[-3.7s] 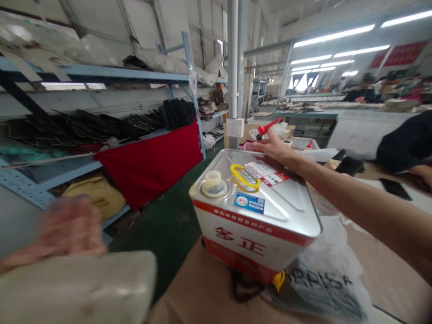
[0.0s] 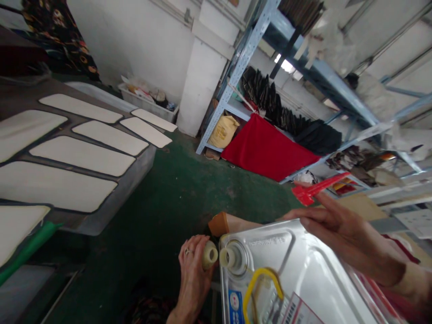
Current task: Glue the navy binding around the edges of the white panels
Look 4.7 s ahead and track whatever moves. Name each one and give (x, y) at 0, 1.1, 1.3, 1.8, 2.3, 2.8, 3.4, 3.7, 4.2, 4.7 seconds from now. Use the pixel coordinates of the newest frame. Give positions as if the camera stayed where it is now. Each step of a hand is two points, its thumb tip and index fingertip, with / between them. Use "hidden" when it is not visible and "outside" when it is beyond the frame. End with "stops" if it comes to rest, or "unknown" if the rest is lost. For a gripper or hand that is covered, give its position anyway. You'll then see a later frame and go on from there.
metal resin can with red label: (297, 281) (286, 274) stops
red nozzle cap: (314, 191) (297, 192) (297, 192) (296, 193) stops
right hand: (299, 215)/(296, 199) (289, 216)/(283, 194) (289, 216)/(282, 196) (288, 216)/(282, 193) (287, 217)/(282, 203) (288, 216)/(279, 189) stops

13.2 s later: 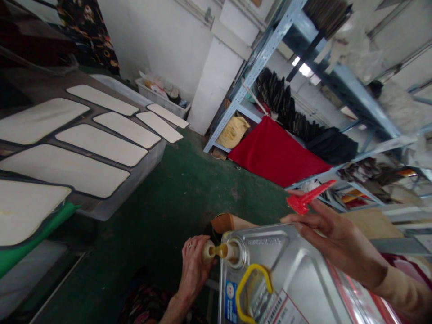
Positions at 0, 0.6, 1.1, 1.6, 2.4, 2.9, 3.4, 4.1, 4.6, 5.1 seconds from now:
right hand: (295, 220)/(288, 195) (295, 221)/(288, 195) (296, 222)/(289, 199) (295, 222)/(289, 195) (279, 216)/(276, 197) (297, 221)/(290, 195) stops

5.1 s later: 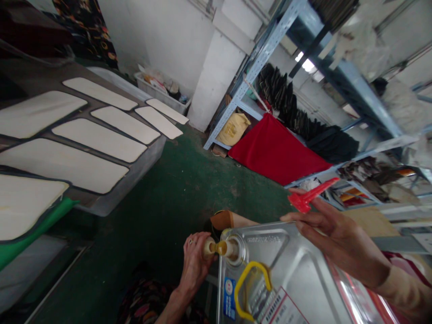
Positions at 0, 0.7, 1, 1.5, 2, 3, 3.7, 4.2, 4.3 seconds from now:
metal resin can with red label: (294, 277) (294, 279) (295, 279) (294, 279) (295, 279) (306, 280) (383, 306) (426, 318) (431, 320)
translucent plastic glue bottle: (209, 248) (210, 248) (210, 247) (210, 248) (210, 248) (214, 249) (240, 252) (256, 249) (258, 250)
red nozzle cap: (308, 197) (308, 197) (309, 198) (308, 198) (308, 197) (321, 198) (408, 204) outside outside
left hand: (213, 254)/(211, 237) (214, 254)/(211, 237) (214, 253)/(213, 236) (214, 253)/(212, 236) (214, 253)/(213, 237) (219, 255)/(218, 237) (244, 263)/(246, 240) (264, 267)/(264, 239) (266, 269)/(266, 239)
right hand: (296, 219)/(291, 193) (296, 220)/(290, 193) (298, 220)/(292, 196) (296, 220)/(291, 194) (296, 220)/(291, 194) (309, 221)/(303, 200) (380, 224)/(379, 211) (422, 228)/(414, 210) (429, 230)/(419, 211)

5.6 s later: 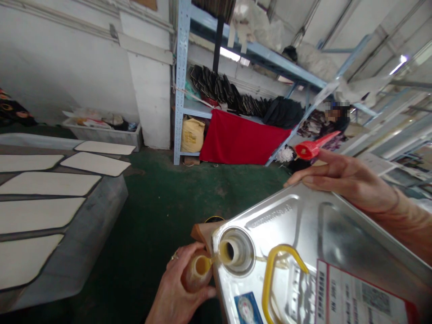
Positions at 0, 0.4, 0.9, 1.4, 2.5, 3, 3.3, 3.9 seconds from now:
metal resin can with red label: (323, 264) (322, 264) (325, 262) (328, 262) (383, 263) (363, 261) (342, 257) (342, 257)
translucent plastic glue bottle: (197, 273) (197, 272) (204, 265) (211, 264) hidden hidden hidden (259, 276)
red nozzle cap: (313, 148) (314, 148) (320, 147) (323, 147) (374, 153) (376, 165) outside outside
left hand: (215, 285)/(204, 249) (216, 285)/(204, 247) (217, 283)/(212, 240) (226, 288)/(223, 242) unknown
right hand: (306, 180)/(298, 157) (305, 180)/(298, 158) (308, 178)/(302, 156) (312, 177)/(307, 158) (365, 168)/(358, 157) (370, 176)/(368, 167) outside unknown

